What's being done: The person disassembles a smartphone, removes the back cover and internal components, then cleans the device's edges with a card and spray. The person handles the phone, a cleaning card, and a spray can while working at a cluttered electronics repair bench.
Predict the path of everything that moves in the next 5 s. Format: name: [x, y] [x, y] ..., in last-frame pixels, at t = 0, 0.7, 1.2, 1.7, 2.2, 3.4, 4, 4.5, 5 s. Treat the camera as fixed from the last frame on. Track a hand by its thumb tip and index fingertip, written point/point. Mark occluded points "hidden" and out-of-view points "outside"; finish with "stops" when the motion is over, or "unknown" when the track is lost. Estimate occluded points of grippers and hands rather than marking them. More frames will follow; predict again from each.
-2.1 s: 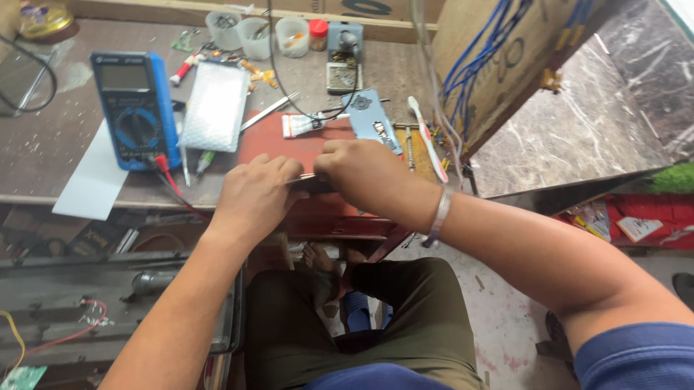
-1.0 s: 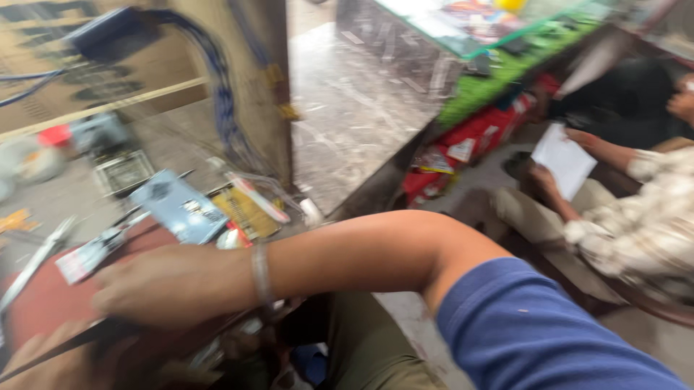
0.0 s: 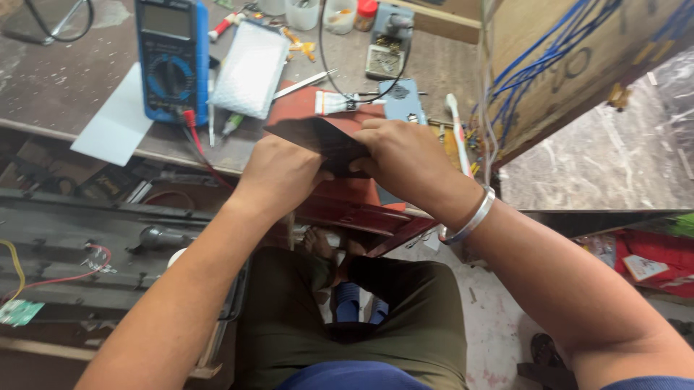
thin flexible black card: [320, 141] [321, 170] [338, 158] [336, 159] [351, 132] [386, 177] [402, 206] [415, 191] [381, 195]
right hand: [355, 168]/[360, 154] [367, 166]/[367, 164] [378, 164]/[374, 160] [385, 164]/[379, 159] [376, 168]/[369, 146] [381, 178]/[378, 166] [394, 196]/[389, 179] [383, 179]/[387, 172] [380, 188]/[385, 175]

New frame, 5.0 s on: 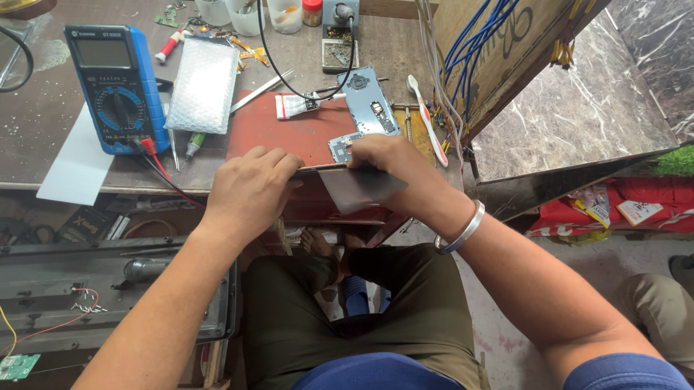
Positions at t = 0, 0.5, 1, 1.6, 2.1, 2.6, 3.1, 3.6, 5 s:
thin flexible black card: [360, 188] [373, 165] [359, 167] [345, 162] [347, 158] [361, 164] [379, 193] [385, 179] [366, 173]
right hand: [358, 182]/[360, 168] [356, 171]/[349, 158] [360, 170]/[365, 167] [355, 179]/[345, 166] [354, 170]/[351, 159] [350, 173]/[349, 174] [357, 176]/[357, 167] [353, 177]/[351, 172] [351, 176]/[350, 172]

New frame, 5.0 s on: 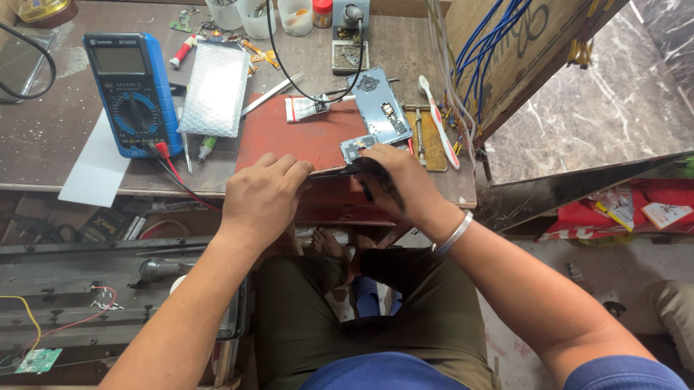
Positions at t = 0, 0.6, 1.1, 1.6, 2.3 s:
dark smartphone body: [317, 174] [316, 169] [315, 170] [313, 167] [291, 138]
thin flexible black card: [376, 174] [370, 163] [352, 161] [368, 162] [314, 95]
left hand: [300, 185]/[306, 170] [297, 182]/[303, 166] [301, 184]/[302, 168] [300, 174]/[300, 164] [289, 129]/[279, 93]
right hand: [361, 177]/[360, 174] [360, 175]/[356, 168] [359, 170]/[359, 168] [351, 168]/[356, 153] [327, 97]/[310, 86]

